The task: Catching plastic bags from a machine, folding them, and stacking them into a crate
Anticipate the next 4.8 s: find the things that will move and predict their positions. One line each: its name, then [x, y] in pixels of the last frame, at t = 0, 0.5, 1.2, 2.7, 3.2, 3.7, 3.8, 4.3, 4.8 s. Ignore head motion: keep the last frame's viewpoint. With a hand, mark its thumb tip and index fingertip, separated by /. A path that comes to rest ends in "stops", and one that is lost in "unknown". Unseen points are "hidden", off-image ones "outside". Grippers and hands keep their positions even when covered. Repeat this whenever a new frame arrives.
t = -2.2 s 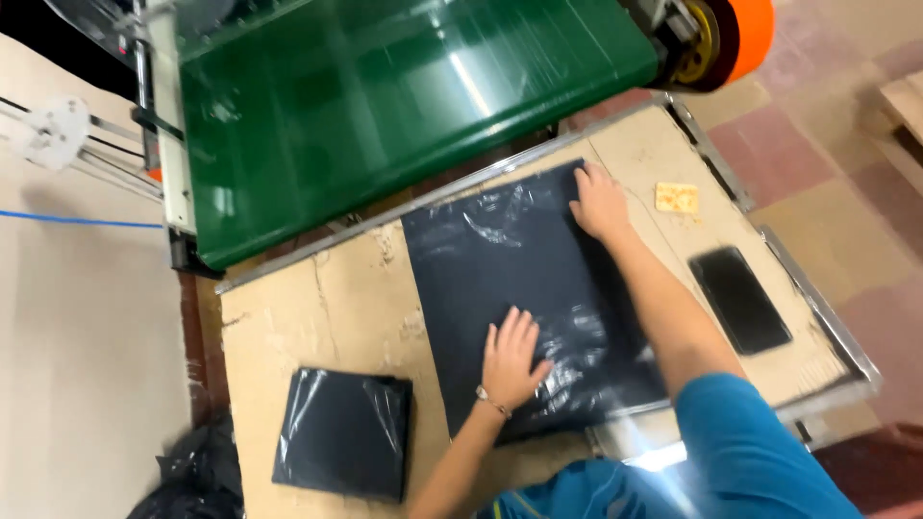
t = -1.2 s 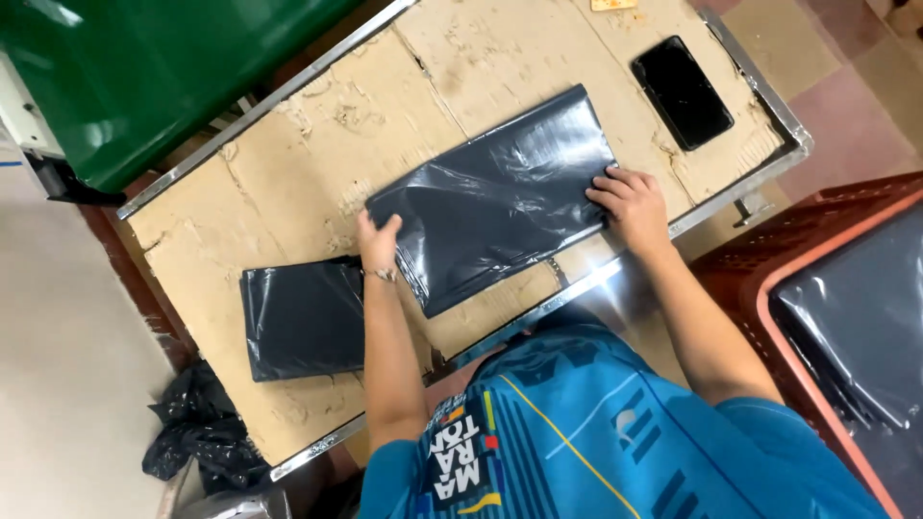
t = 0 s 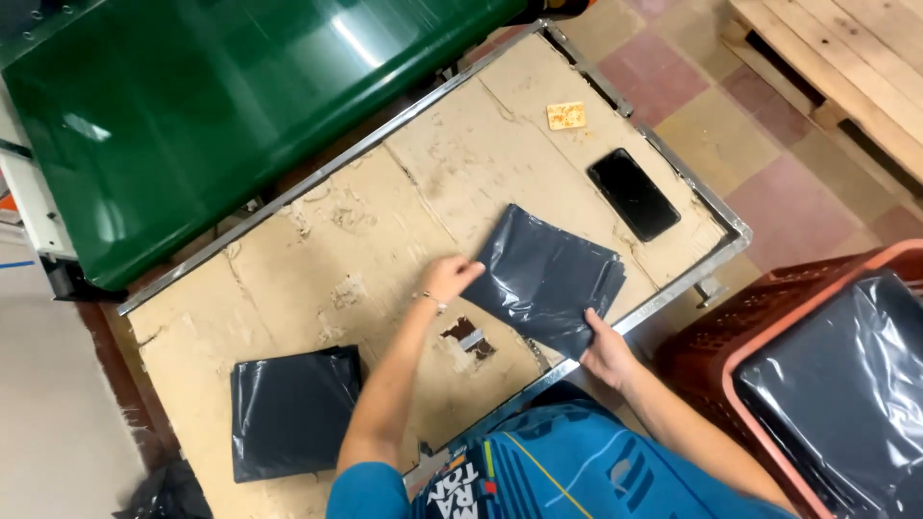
black plastic bag bundle: [548, 280] [548, 290] [285, 410] outside outside outside outside outside outside
folded black plastic bag bundle: [296, 412] [296, 412] [296, 412] outside outside hidden hidden hidden hidden
left hand: [479, 261]/[469, 270] [482, 294]/[483, 299] [230, 429]/[214, 435] outside/[406, 490] outside outside/[843, 494] outside/[855, 486] [891, 513]/[852, 479] outside/[897, 483]
right hand: [583, 308]/[569, 310] [560, 311]/[565, 304] [330, 404]/[330, 388] [467, 502]/[455, 467] outside outside outside outside outside

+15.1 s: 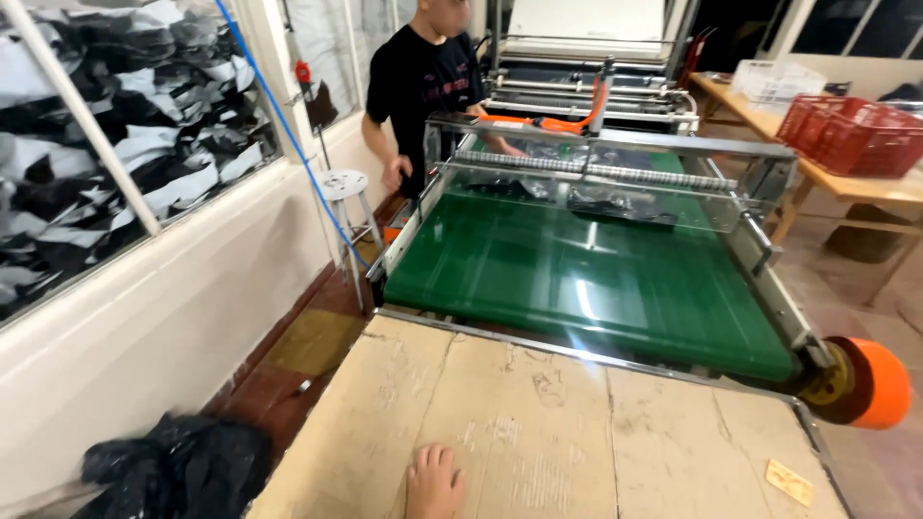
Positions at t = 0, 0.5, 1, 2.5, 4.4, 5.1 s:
black plastic bag bundle: [512, 185] [512, 185] [512, 185] hidden [498, 311] [467, 391]
left hand: [463, 476]/[452, 458] [463, 473]/[455, 465] [463, 470]/[457, 461] [467, 464]/[460, 455] [418, 409]/[417, 405] [427, 319]/[424, 306]

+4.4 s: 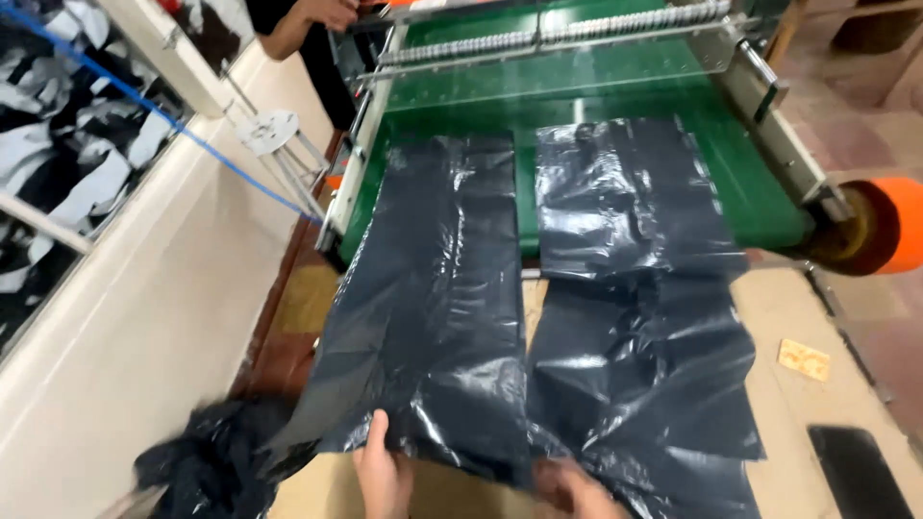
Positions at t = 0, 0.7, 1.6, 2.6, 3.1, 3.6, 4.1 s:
black plastic bag bundle: [425, 303] [418, 395] [448, 374] [451, 378] [446, 398] [455, 422] [457, 441]
left hand: [376, 416]/[378, 406] [344, 332]/[345, 307] [356, 465]/[347, 479] [481, 395]/[467, 365] [423, 362]/[437, 358] [356, 376]/[361, 375] [429, 411]/[414, 385]
right hand: [537, 512]/[532, 471] [546, 421]/[549, 407] [553, 451]/[561, 454] [513, 318]/[516, 290] [501, 313]/[503, 298] [538, 440]/[527, 430] [473, 449]/[474, 414]

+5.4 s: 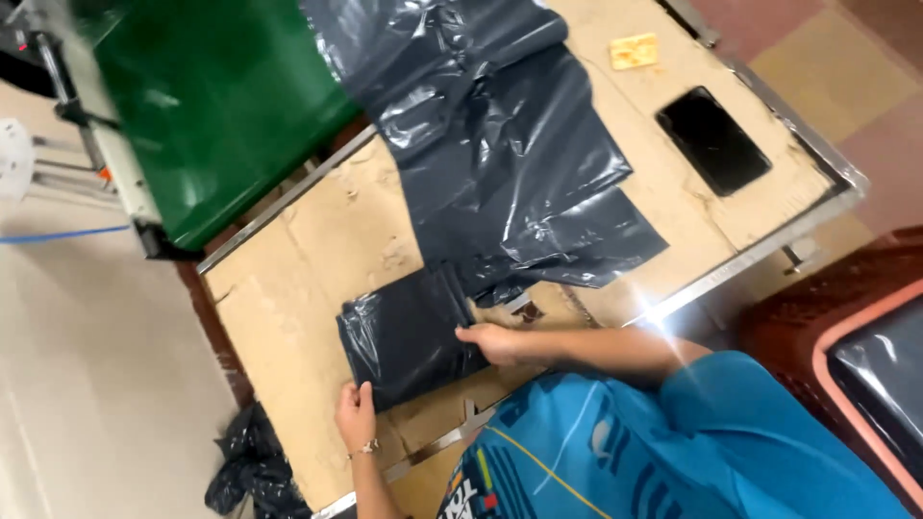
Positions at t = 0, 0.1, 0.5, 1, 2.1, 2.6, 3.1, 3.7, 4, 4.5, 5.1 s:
black plastic bag bundle: [411, 334] [397, 361] [371, 375] stops
black plastic bag bundle: [483, 130] [483, 130] [484, 129] [495, 125] [530, 297] [486, 161] [493, 175] [469, 177] [478, 175] [522, 241] [537, 243]
left hand: [362, 385]/[358, 387] [344, 392]/[338, 392] [414, 256]/[397, 257] [443, 224]/[435, 229] [379, 484]/[425, 444] [403, 230]/[413, 233] [457, 315]/[445, 311] [510, 218]/[486, 189] [482, 211]/[480, 193] [424, 257]/[420, 237] [451, 294]/[454, 266]
right hand: [457, 329]/[450, 342] [469, 321]/[466, 329] [581, 81]/[613, 63] [600, 86]/[597, 76] [794, 254]/[789, 259] [554, 126]/[576, 122] [633, 209]/[647, 196] [517, 107]/[546, 73] [508, 87]/[511, 73] [598, 177]/[598, 166] [624, 195]/[600, 167]

